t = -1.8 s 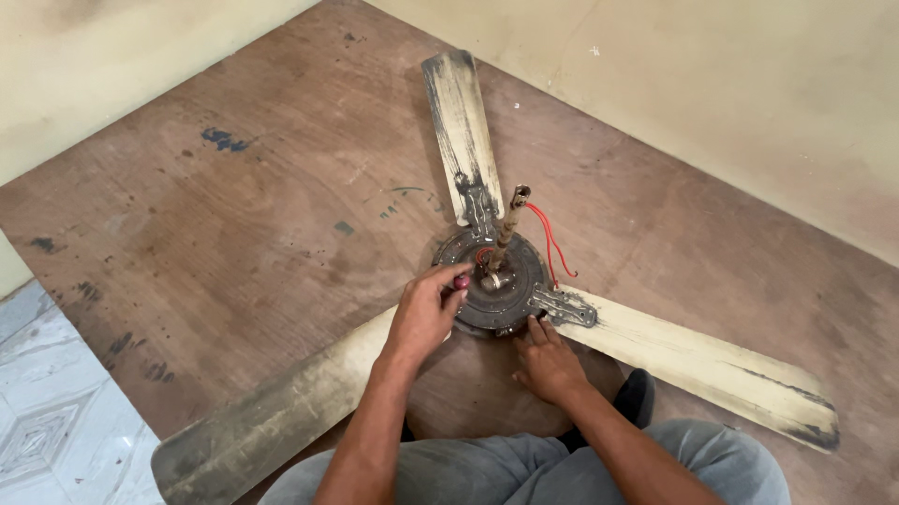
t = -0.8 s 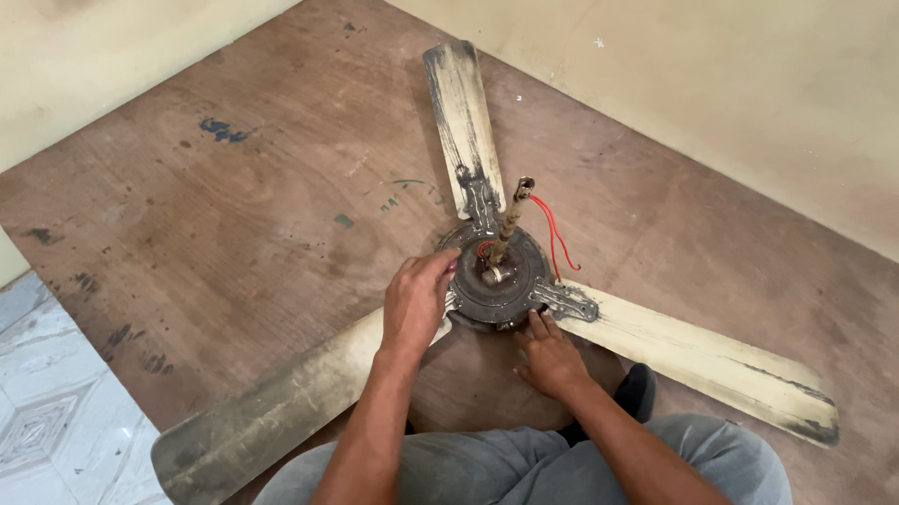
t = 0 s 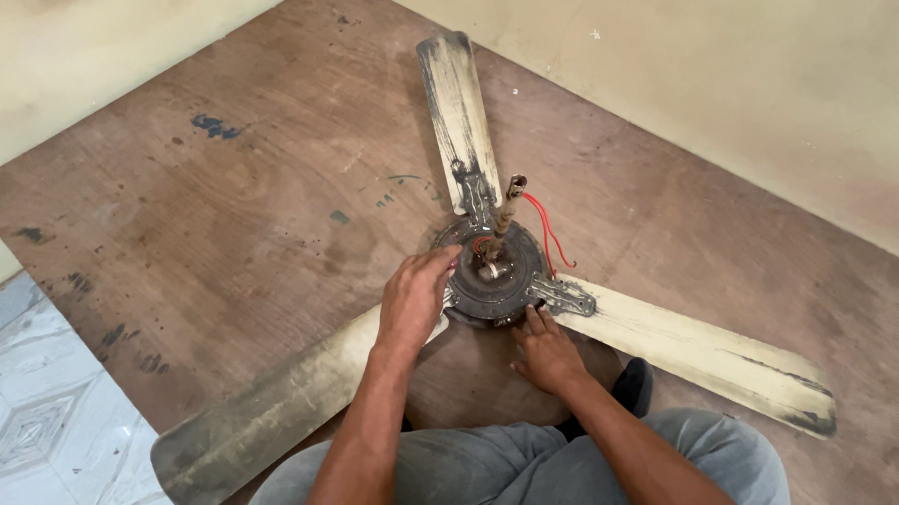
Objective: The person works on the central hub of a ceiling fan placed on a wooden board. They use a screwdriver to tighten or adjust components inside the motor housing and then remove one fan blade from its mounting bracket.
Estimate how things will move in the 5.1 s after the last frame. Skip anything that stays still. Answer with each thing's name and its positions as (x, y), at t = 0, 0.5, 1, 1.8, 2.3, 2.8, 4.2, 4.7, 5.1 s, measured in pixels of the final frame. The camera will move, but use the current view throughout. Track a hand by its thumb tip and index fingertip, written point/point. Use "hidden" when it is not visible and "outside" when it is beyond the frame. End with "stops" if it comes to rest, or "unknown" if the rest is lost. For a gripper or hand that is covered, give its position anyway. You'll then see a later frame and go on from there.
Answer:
screwdriver with a pinkish-red handle: (452, 264) (446, 258) (438, 252) (456, 261) (447, 253) stops
left hand: (451, 268)/(456, 248) (448, 261)/(450, 236) (441, 258)/(437, 235) (461, 265)/(460, 240) (450, 261)/(447, 237) (451, 260)/(441, 240) stops

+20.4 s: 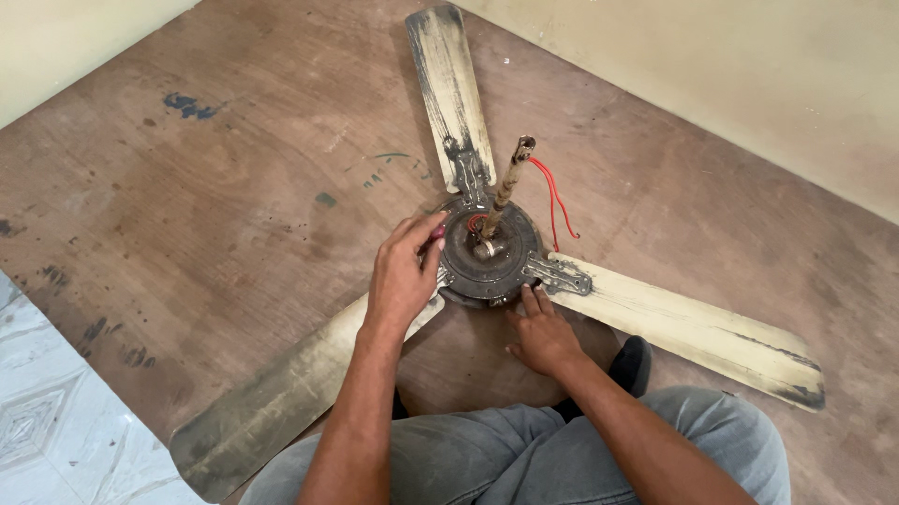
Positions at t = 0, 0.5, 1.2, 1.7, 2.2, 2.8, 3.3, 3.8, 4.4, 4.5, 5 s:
right hand: (511, 351)/(508, 313) (511, 352)/(508, 312) (512, 352)/(509, 312) (512, 352)/(509, 314) (511, 353)/(510, 313) (512, 352)/(510, 315) (512, 352)/(509, 315) (512, 352)/(510, 315) (512, 355)/(510, 316) (512, 357)/(508, 317) (524, 367)/(520, 334)

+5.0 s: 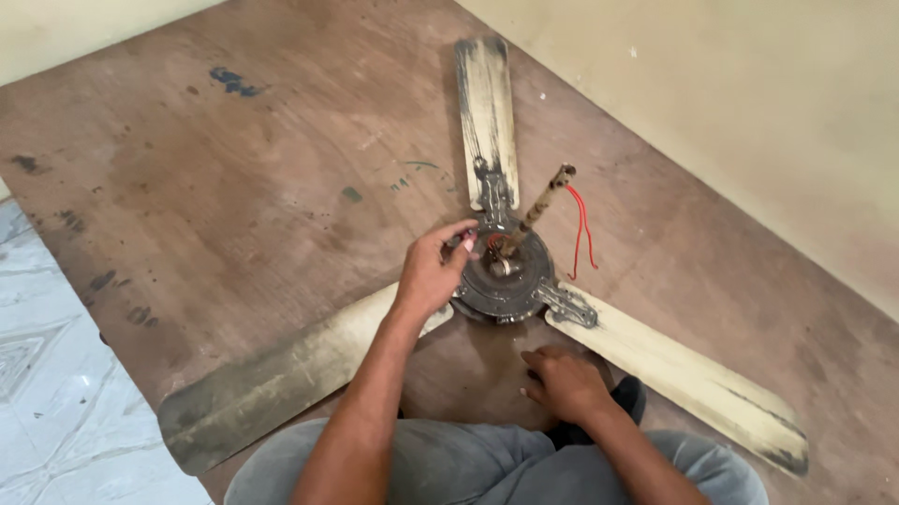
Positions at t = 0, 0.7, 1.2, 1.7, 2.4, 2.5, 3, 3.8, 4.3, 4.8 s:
screwdriver with a pinkish-red handle: (464, 237) (474, 239) (484, 230) (477, 225) (483, 226) (483, 227) (485, 226) (482, 224) stops
right hand: (527, 393)/(527, 359) (563, 241)/(597, 180) (549, 244)/(583, 177) (548, 244)/(582, 174) (541, 254)/(570, 181) (540, 255)/(569, 182) (539, 257)/(567, 185) (539, 264)/(561, 189) stops

